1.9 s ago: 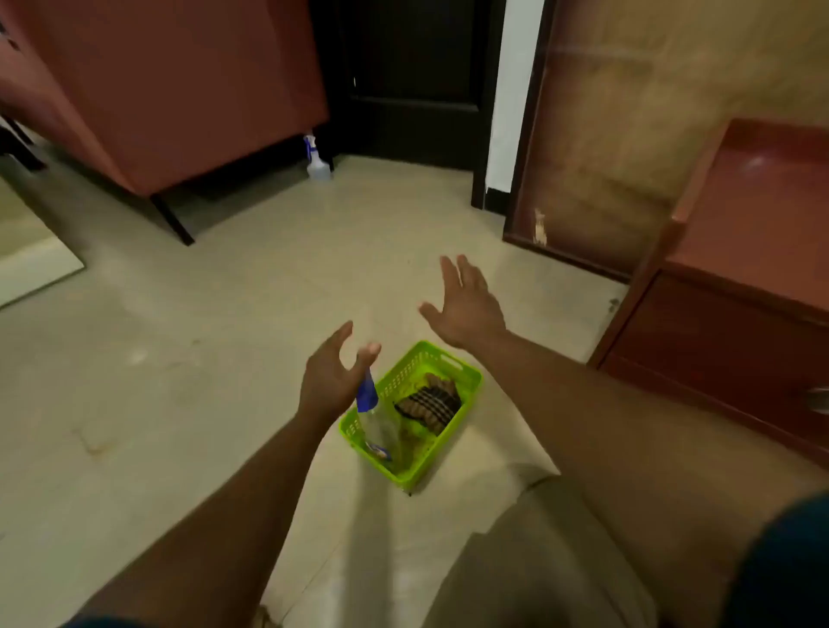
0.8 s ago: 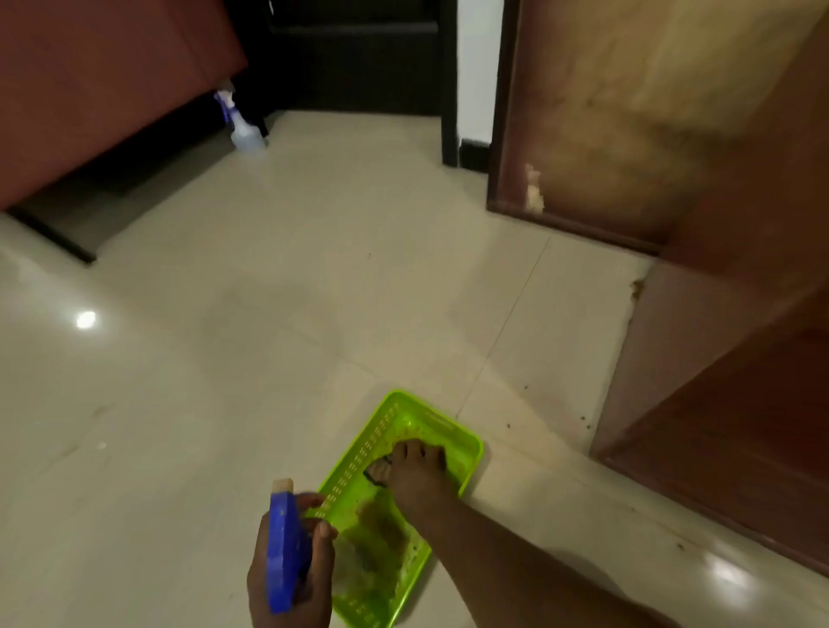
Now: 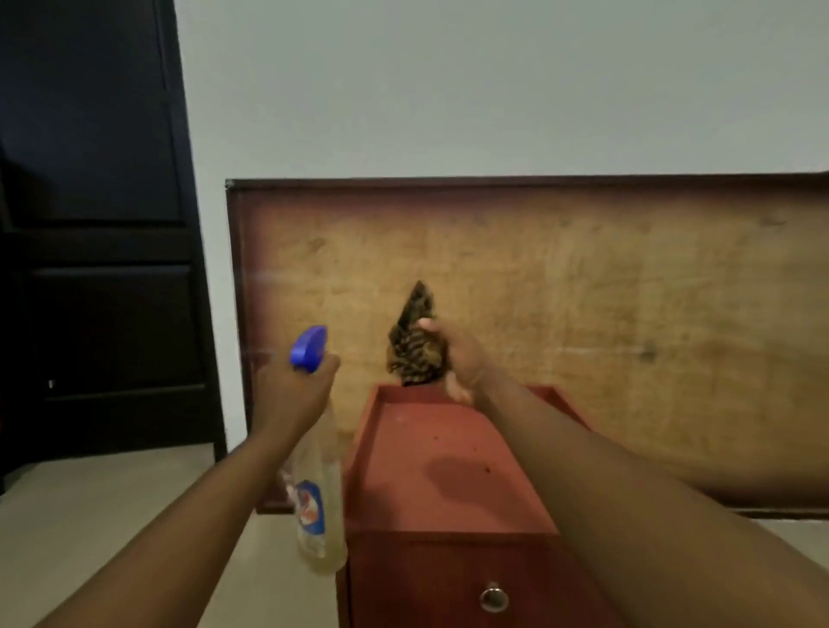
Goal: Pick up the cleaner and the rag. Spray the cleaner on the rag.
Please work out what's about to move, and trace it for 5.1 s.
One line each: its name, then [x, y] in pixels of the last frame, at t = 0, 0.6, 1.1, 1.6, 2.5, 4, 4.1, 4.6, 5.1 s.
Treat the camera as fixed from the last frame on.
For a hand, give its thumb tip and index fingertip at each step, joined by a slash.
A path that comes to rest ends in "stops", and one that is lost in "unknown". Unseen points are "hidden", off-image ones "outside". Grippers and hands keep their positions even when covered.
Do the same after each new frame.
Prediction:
clear spray cleaner bottle with blue trigger and label: [315, 466] [521, 459] [513, 459] [512, 468] [493, 466] outside outside outside outside
brown and black checked rag: [414, 341] [610, 321] [602, 303] [593, 302] [579, 312] [45, 497] [29, 543] outside outside
left hand: [346, 354]/[341, 369] [559, 330]/[528, 353] [563, 336]/[530, 358] [559, 338]/[519, 362] [549, 344]/[514, 370] outside outside outside outside
right hand: [419, 320]/[406, 327] [642, 262]/[573, 288] [630, 249]/[560, 274] [623, 248]/[555, 272] [607, 259]/[540, 281] [154, 361]/[139, 398] [143, 393]/[131, 426] [127, 515]/[123, 546] [153, 542]/[144, 576]

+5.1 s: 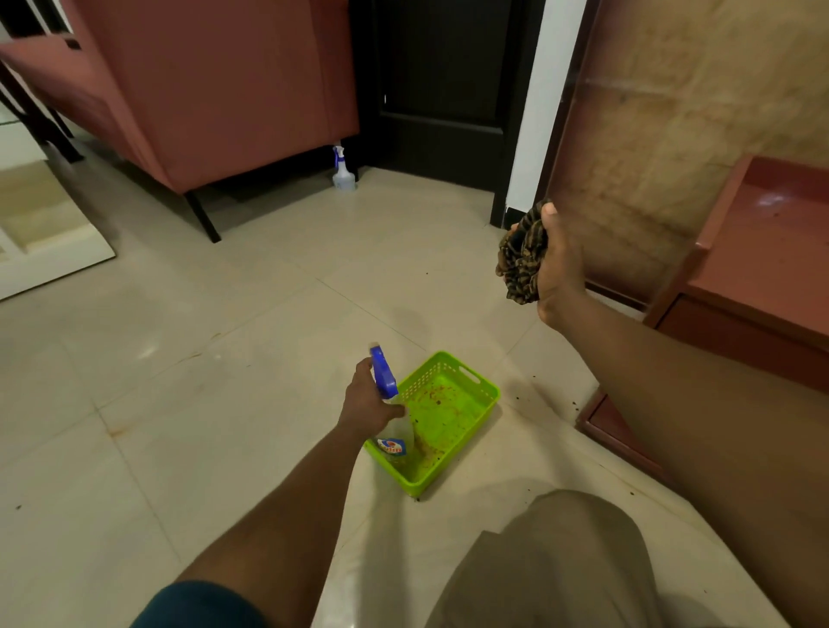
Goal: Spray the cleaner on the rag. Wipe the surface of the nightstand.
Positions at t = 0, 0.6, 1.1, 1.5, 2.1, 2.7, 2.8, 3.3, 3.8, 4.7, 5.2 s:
brown and black checked rag: [522, 258] [589, 182] outside hidden outside outside outside outside outside outside outside
left hand: [407, 414]/[379, 372] [420, 198]/[387, 154] outside outside [781, 246]/[728, 191] [797, 245]/[736, 200] [797, 249]/[742, 202] [788, 251]/[761, 200] outside/[810, 195] [779, 257]/[743, 200] [752, 258]/[720, 190]
right hand: [542, 205]/[509, 238] [624, 108]/[586, 164] outside unknown

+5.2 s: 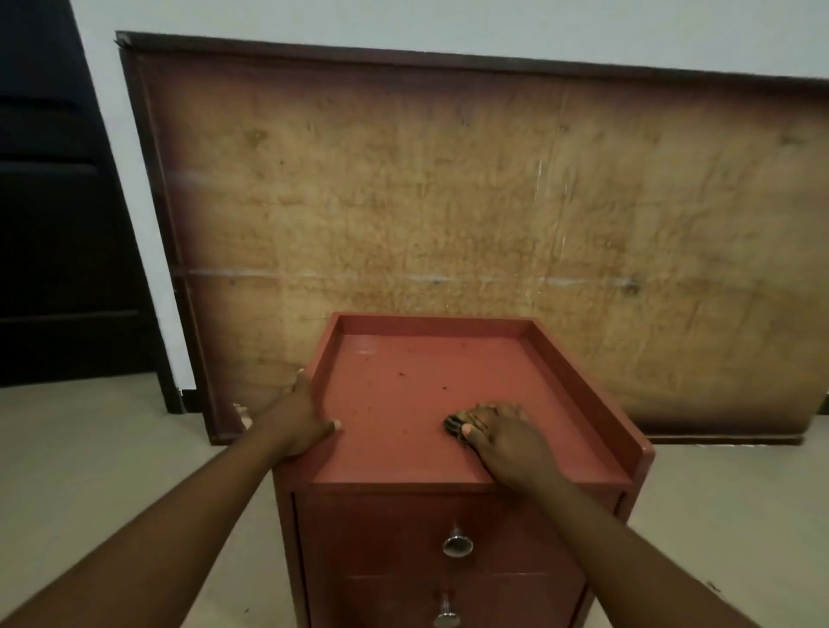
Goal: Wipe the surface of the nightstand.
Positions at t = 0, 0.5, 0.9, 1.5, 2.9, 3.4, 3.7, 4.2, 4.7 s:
brown and black checked rag: [462, 423] [468, 450] [419, 445] [425, 367] [384, 380] [388, 456] [376, 455] [347, 432] [362, 351]
left hand: [342, 422]/[304, 365] [340, 423]/[305, 372] [340, 424]/[308, 370] [346, 421]/[318, 372] [349, 417]/[320, 365] [345, 418]/[314, 370] [344, 413]/[308, 372] [339, 405]/[308, 370] [338, 402]/[311, 362]
right hand: [465, 426]/[464, 413] [470, 453]/[470, 437] [417, 450]/[422, 432] [425, 367]/[432, 361] [383, 385]/[393, 390] [385, 461]/[390, 448] [374, 463]/[381, 449] [348, 435]/[361, 421] [362, 350]/[374, 343]

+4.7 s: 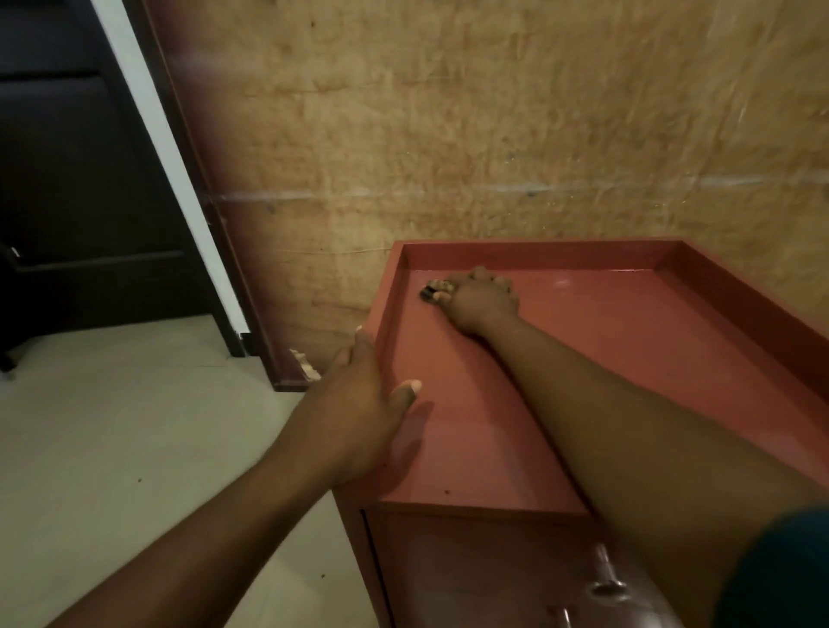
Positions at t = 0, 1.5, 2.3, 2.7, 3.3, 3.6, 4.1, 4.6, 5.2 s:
brown and black checked rag: [439, 290] [378, 460] [747, 409] [663, 305] [558, 259] [471, 260] [414, 265] [408, 386] [642, 415]
left hand: [419, 373]/[375, 312] [386, 342]/[383, 333] [399, 351]/[381, 330] [402, 350]/[381, 319] [398, 339]/[376, 307] [394, 338]/[376, 306] [392, 337]/[380, 315] [384, 333]/[395, 357] [393, 348]/[383, 347]
right hand: [439, 289]/[454, 280] [379, 469]/[393, 452] [751, 418]/[742, 399] [661, 303]/[683, 293] [551, 257]/[576, 264] [469, 261]/[486, 263] [409, 269]/[417, 284] [393, 379]/[406, 396] [682, 434]/[679, 418]

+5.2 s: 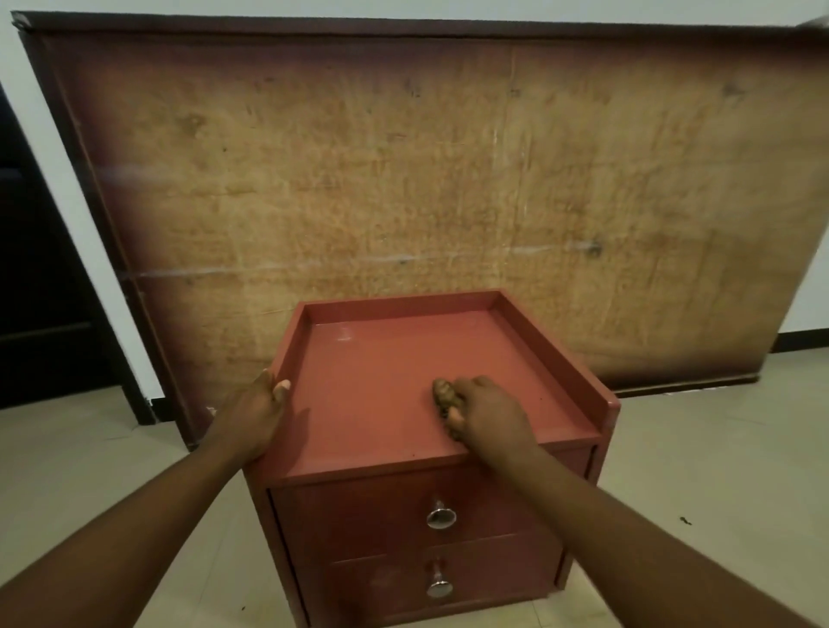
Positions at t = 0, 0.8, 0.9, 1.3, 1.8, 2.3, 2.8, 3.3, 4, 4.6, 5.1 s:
brown and black checked rag: [447, 400] [281, 445] [278, 458] [519, 419] [514, 389] [474, 332] [459, 309] [313, 322] [305, 339] [312, 447] [510, 404]
left hand: [285, 376]/[281, 378] [273, 369]/[277, 377] [271, 369]/[276, 380] [277, 371]/[278, 380] [284, 372]/[282, 380] [286, 375]/[273, 363] [287, 368]/[273, 353] [278, 368]/[276, 360] [279, 368]/[284, 364] [279, 379]/[279, 383] [284, 388]/[276, 383]
right hand: [466, 407]/[468, 399] [285, 460]/[289, 445] [292, 465]/[297, 446] [531, 430]/[534, 411] [502, 403]/[518, 380] [478, 338]/[487, 325] [463, 314]/[474, 311] [317, 331]/[327, 328] [303, 357]/[318, 352] [331, 452]/[340, 433] [510, 415]/[517, 399]

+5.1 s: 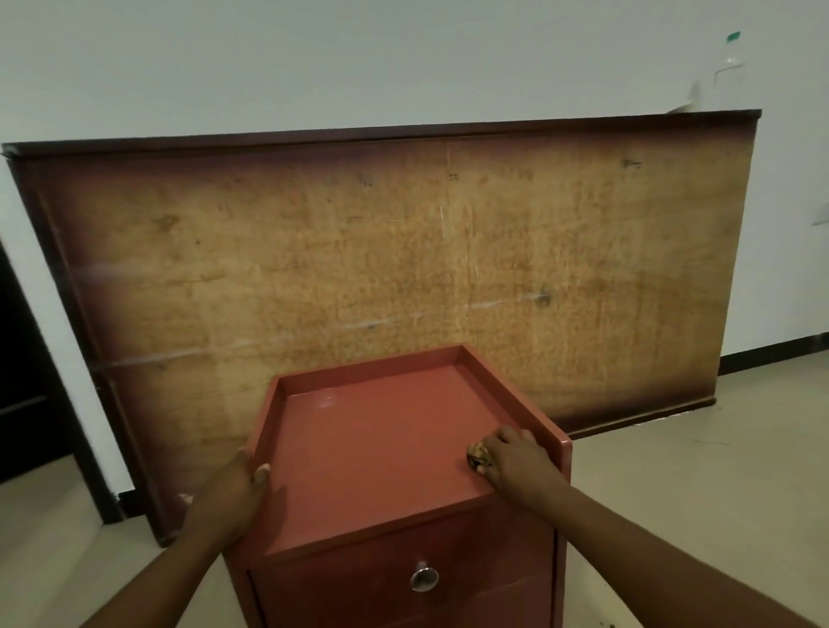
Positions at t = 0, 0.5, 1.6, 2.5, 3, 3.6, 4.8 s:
brown and black checked rag: [481, 454] [552, 417] [480, 359] [456, 341] [284, 372] [260, 389] [221, 509]
left hand: [265, 464]/[257, 460] [271, 473]/[261, 451] [280, 471]/[253, 437] [284, 466]/[246, 422] [278, 465]/[244, 422] [264, 457]/[240, 425] [199, 550]/[194, 513]
right hand: [481, 465]/[487, 449] [549, 435]/[557, 429] [479, 367]/[487, 360] [455, 342]/[457, 342] [285, 373]/[288, 371] [259, 384]/[258, 390] [192, 572]/[186, 543]

